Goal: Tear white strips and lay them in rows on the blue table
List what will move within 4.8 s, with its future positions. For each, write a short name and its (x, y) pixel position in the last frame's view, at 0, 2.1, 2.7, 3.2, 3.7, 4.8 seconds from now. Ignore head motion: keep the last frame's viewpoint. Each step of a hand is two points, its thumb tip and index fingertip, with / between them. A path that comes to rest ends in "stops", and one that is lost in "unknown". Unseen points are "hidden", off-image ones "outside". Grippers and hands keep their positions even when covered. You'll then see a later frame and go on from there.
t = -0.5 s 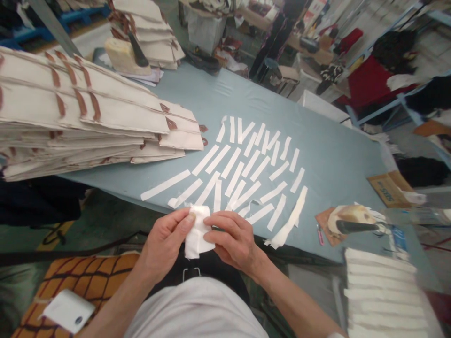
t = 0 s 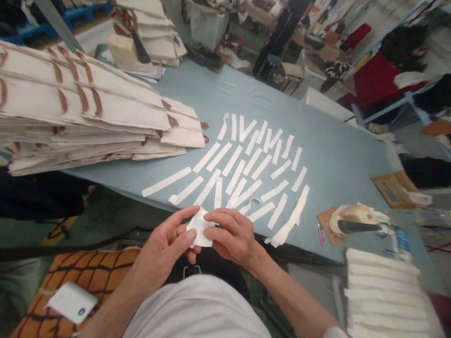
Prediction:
white fabric strip: (200, 228) (246, 200) (293, 152) (260, 171) (243, 204) (219, 221)
right hand: (208, 236)/(204, 237) (293, 119)/(286, 133) outside/(304, 66) (312, 59)/(279, 105) (332, 228)/(299, 236) (238, 213)/(214, 228)

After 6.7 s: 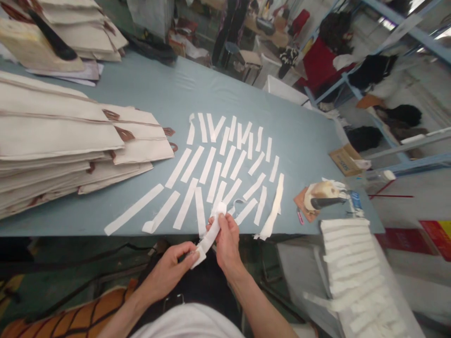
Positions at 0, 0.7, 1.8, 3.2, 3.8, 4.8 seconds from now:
white fabric strip: (210, 236) (193, 218) (198, 210) (198, 210) (201, 201) (198, 204)
left hand: (200, 251)/(195, 266) (184, 236)/(182, 247) (190, 230)/(189, 240) (190, 231)/(190, 241) (200, 218)/(199, 222) (181, 225)/(187, 228)
right hand: (220, 212)/(217, 218) (205, 201)/(205, 203) (210, 188)/(208, 188) (209, 187)/(207, 182) (209, 186)/(208, 181) (209, 192)/(208, 194)

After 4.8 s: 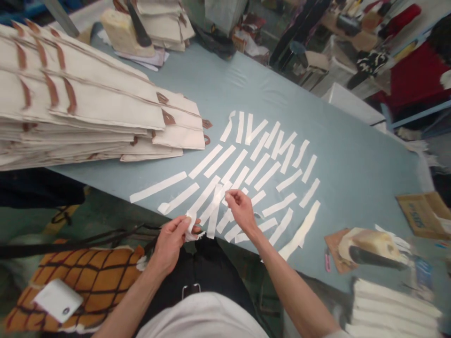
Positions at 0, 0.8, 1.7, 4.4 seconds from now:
white fabric strip: (213, 204) (168, 220) (168, 220) hidden
small white fabric remnant: (192, 233) (149, 241) (130, 255) (139, 240)
left hand: (191, 218)/(196, 222) (142, 240)/(154, 229) (127, 261)/(133, 265) (136, 309)/(139, 313)
right hand: (227, 194)/(225, 196) (144, 234)/(149, 239) (124, 246)/(143, 252) (127, 227)/(150, 238)

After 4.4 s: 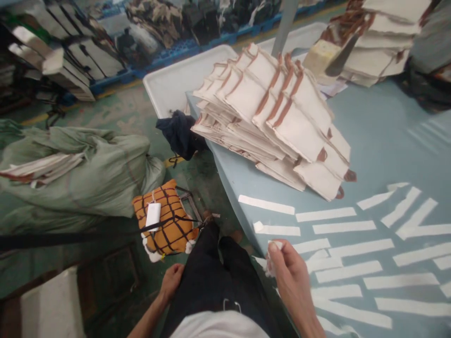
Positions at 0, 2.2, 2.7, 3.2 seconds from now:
small white fabric remnant: (270, 260) (286, 253) (238, 233) (252, 236)
right hand: (272, 242)/(272, 262) (283, 240)/(282, 257) (240, 221)/(242, 235) (258, 228)/(255, 241)

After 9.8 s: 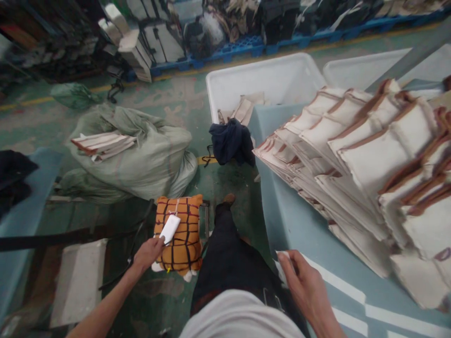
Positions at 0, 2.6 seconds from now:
small white fabric remnant: (280, 268) (281, 236)
white power bank: (169, 229) (175, 211)
left hand: (169, 246)/(164, 246) (212, 163)/(213, 166)
right hand: (279, 255)/(282, 265) (284, 222)/(280, 234)

